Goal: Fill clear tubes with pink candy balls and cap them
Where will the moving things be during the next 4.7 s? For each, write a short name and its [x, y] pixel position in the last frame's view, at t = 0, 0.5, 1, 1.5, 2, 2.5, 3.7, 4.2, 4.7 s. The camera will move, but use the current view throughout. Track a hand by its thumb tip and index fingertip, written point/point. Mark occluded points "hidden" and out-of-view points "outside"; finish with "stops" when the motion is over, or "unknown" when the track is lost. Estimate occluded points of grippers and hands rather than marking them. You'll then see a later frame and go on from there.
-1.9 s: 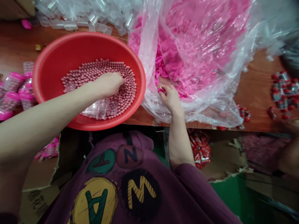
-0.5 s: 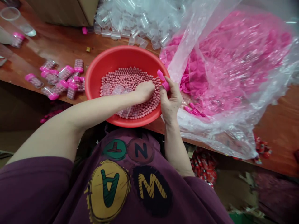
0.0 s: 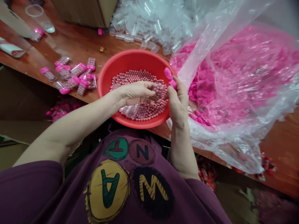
clear plastic tube: [155, 93] [140, 93] [137, 94] [137, 93] [135, 92] [142, 96] [54, 95] hidden hidden
pink flip-top cap: [171, 79] [141, 80] [142, 81] [137, 80] [136, 84] [148, 91] [58, 91] hidden hidden
left hand: [158, 97]/[162, 91] [142, 91]/[145, 88] [137, 94]/[142, 89] [140, 91]/[141, 90] [137, 91]/[139, 91] [149, 94]/[146, 96] [98, 82]/[101, 75] [123, 95]/[127, 95] [123, 92]/[121, 91]
right hand: [169, 85]/[169, 75] [148, 84]/[145, 77] [149, 86]/[145, 80] [141, 85]/[140, 82] [140, 89]/[135, 89] [152, 77]/[142, 80] [142, 94]/[135, 89] [133, 91]/[129, 91] [147, 95]/[145, 95]

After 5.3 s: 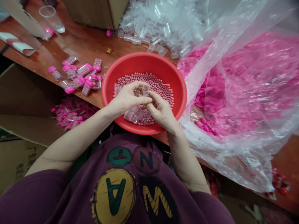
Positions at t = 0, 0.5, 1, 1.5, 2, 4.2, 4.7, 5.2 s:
clear plastic tube: [145, 91] [148, 93] [152, 94] [156, 96] [144, 107] hidden hidden hidden
pink flip-top cap: hidden hidden hidden hidden hidden [190, 108] [174, 107] [149, 107]
left hand: [153, 102]/[148, 90] [136, 81]/[137, 81] [155, 95]/[159, 92] [154, 101]/[163, 94] [149, 90]/[151, 106] unknown
right hand: [144, 101]/[140, 90] [158, 104]/[153, 101] [155, 105]/[150, 103] [169, 98]/[168, 88] [150, 109]/[151, 103] [191, 108]/[193, 106] unknown

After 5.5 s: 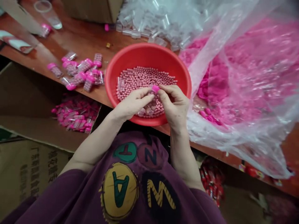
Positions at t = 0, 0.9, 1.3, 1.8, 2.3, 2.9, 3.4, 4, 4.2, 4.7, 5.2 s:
clear plastic tube: hidden hidden hidden hidden hidden hidden [164, 93] [155, 96] [150, 95] stops
pink flip-top cap: hidden hidden hidden hidden hidden hidden [203, 113] [169, 89] [160, 95] [151, 85] [150, 84]
left hand: [157, 96]/[160, 95] [157, 95]/[159, 97] [153, 94]/[152, 98] [153, 92]/[155, 91] unknown
right hand: [160, 91]/[156, 88] [164, 94]/[165, 82] [145, 103]/[149, 88] [141, 101]/[146, 84] [160, 90]/[161, 85] [173, 91]/[179, 76] [199, 109]/[200, 114] [176, 87]/[175, 83] [166, 89]/[162, 86] [151, 103]/[152, 95] [149, 101]/[157, 99]

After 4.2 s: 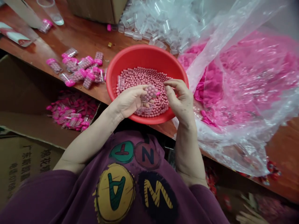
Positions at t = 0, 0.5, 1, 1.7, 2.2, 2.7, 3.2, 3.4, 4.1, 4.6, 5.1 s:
clear plastic tube: [149, 94] [147, 97] [149, 96] [146, 90] [147, 89] [145, 92] [149, 95] [149, 97] [145, 88] [84, 71] [84, 71]
pink flip-top cap: [158, 94] [152, 84] [152, 84] [154, 72] [148, 79] [147, 82] [156, 88] [156, 90] [150, 82] [120, 74] [89, 66]
left hand: [149, 94]/[154, 88] [151, 91]/[152, 94] [150, 91]/[150, 92] [145, 84]/[145, 80] [149, 83]/[147, 82] [150, 84]/[148, 83] [151, 84]/[151, 87] [152, 85]/[152, 89] [152, 76]/[145, 77] [147, 88]/[147, 83] [135, 102]/[136, 104]
right hand: [165, 88]/[161, 86] [150, 101]/[151, 94] [149, 99]/[155, 98] [149, 79]/[155, 81] [148, 79]/[149, 81] [151, 86]/[146, 84] [144, 100]/[150, 76] [139, 102]/[152, 78] [141, 101]/[152, 72] [142, 100]/[140, 90] [145, 99]/[137, 91]

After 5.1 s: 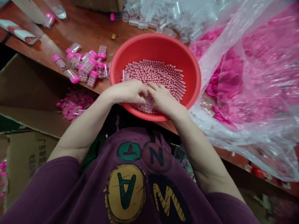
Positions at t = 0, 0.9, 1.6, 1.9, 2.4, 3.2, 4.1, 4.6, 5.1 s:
clear plastic tube: hidden hidden hidden [172, 79] [160, 91] [153, 93] [161, 97] stops
right hand: [151, 96]/[143, 87] [150, 96]/[143, 92] [155, 103]/[147, 99] [183, 92]/[176, 88] [167, 94]/[161, 84] [155, 100]/[159, 93] [221, 98]/[214, 94] [211, 96]/[207, 95] unknown

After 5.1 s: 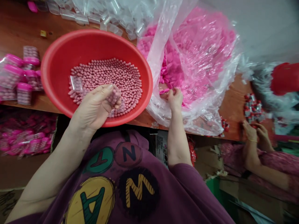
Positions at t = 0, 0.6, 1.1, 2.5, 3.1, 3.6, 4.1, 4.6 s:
clear plastic tube: [114, 96] [117, 94] [113, 90] [115, 95] [115, 94] [118, 96] stops
pink flip-top cap: hidden [162, 78] [118, 81] [121, 89] [120, 86] [121, 88] [120, 88] [118, 89]
left hand: [114, 84]/[115, 88] [119, 89]/[118, 86] [117, 85]/[115, 82] [122, 88]/[119, 85] [122, 90]/[119, 86] [122, 92]/[118, 89] [122, 91]/[119, 90] [123, 88]/[121, 88]

